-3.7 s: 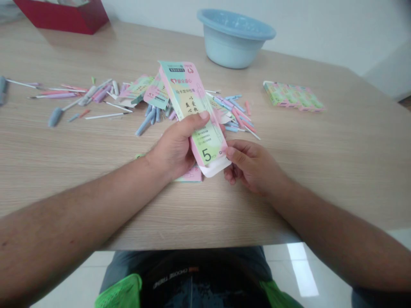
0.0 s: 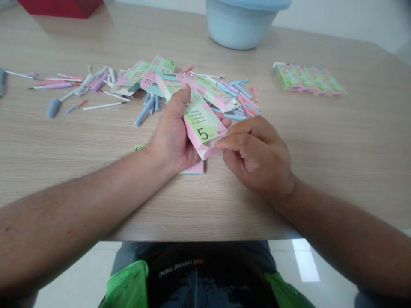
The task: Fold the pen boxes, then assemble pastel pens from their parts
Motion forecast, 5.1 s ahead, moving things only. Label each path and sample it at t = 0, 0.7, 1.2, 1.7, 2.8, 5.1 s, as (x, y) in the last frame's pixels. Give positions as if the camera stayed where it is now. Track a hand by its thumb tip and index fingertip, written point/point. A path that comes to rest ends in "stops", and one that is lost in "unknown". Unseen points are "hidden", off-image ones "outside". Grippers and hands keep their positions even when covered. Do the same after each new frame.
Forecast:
pink and green pen box: (194, 113) (194, 115) (192, 114) (188, 106) (196, 107) (343, 71)
left hand: (185, 85)/(216, 87) (188, 86)/(217, 81) (184, 79)/(210, 81) (184, 79)/(206, 71) (184, 85)/(224, 91) (221, 147)/(224, 134)
right hand: (228, 144)/(216, 149) (219, 151)/(208, 150) (220, 153)/(207, 154) (218, 154)/(210, 157) (215, 163)/(214, 154) (346, 82)/(358, 80)

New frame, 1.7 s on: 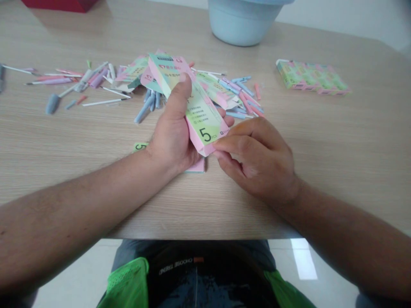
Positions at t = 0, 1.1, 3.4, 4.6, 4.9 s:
pink and green pen box: (190, 103) (198, 103) (347, 69) stops
left hand: (185, 75)/(208, 67) (185, 81)/(227, 88) (223, 145)/(226, 132) (189, 124)/(194, 119) (195, 153)/(193, 137)
right hand: (219, 152)/(212, 155) (217, 161)/(216, 152) (350, 80)/(363, 78) (262, 94)/(267, 74) (241, 123)/(240, 104)

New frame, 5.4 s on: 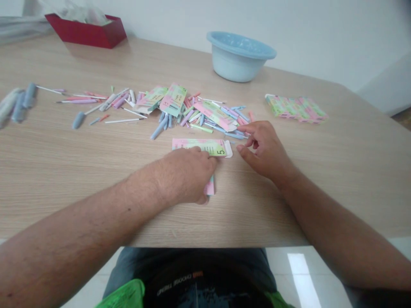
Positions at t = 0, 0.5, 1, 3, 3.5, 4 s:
pink and green pen box: (186, 181) (238, 128) (227, 125) (250, 101) (247, 67) (249, 83)
pink and green pen box with open flap: (201, 148) (201, 148) (201, 148) (201, 148) (201, 148) (172, 135)
left hand: (202, 198)/(206, 174) (231, 115)/(214, 99) (217, 111)/(210, 98) (215, 133)/(220, 124) (213, 118)/(213, 118) (211, 135)/(201, 127)
right hand: (238, 148)/(236, 131) (262, 121)/(244, 128) (242, 133)/(234, 135) (243, 97)/(242, 97) (239, 54)/(239, 62) (249, 69)/(243, 81)

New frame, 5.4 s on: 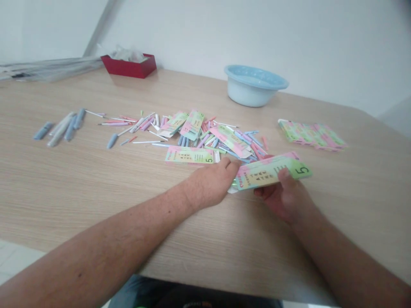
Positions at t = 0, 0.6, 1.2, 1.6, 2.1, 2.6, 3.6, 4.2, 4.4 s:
pink and green pen box: (272, 171) (298, 158) (295, 162) (287, 166) (274, 167) (306, 155) (302, 158) stops
bunch of pastel pens: (232, 181) (227, 175) (227, 185) (236, 178) (241, 179) (218, 190) (224, 193) (225, 197) (225, 197)
left hand: (228, 181)/(239, 164) (214, 176)/(219, 175) (212, 186)/(215, 184) (231, 183)/(225, 181) (235, 191)/(228, 180) (207, 190)/(211, 184) (226, 203)/(231, 177) (225, 207)/(234, 183) (225, 209)/(233, 182)
right hand: (280, 168)/(267, 163) (314, 144)/(297, 147) (314, 144)/(289, 147) (295, 156)/(279, 150) (275, 164)/(268, 150) (318, 146)/(306, 147) (309, 151)/(295, 150) (309, 151)/(293, 147) (309, 151)/(294, 147)

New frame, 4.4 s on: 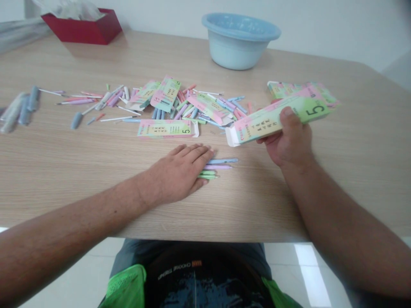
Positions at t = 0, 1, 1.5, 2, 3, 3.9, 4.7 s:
pink and green pen box: hidden (211, 123) (197, 123) (182, 122) (198, 109) hidden (207, 101)
left hand: (206, 178)/(214, 153) (203, 122)/(206, 122) unknown
right hand: (283, 106)/(272, 107) (277, 109)/(255, 116) (284, 106)/(279, 106) (246, 130)/(243, 126) (253, 126)/(248, 123) (257, 127)/(251, 125) (224, 143)/(224, 136)

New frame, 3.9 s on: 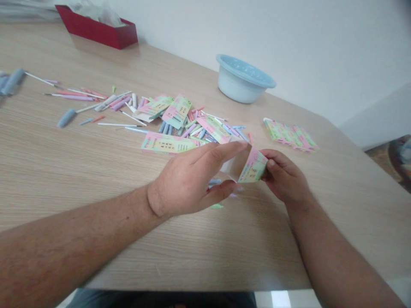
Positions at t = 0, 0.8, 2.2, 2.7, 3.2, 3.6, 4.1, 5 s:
pink and green pen box: (250, 164) (263, 144) (302, 135) stops
flat pink and green pen box: (215, 129) (215, 129) (215, 129) (215, 129) (212, 127) (214, 123) (242, 114) (248, 142)
left hand: (237, 183)/(247, 148) (242, 176)/(232, 165) (221, 166)/(214, 168) (218, 171)/(221, 172) (223, 180)/(228, 182) (226, 181)/(230, 182) (222, 180)/(229, 179) (224, 161)/(220, 159)
right hand: (266, 160)/(257, 156) (239, 172)/(234, 163) (305, 139)/(307, 141) (282, 136)/(284, 134) (218, 142)/(218, 124) (220, 141)/(221, 122) (247, 126)/(250, 113) (244, 166)/(240, 159)

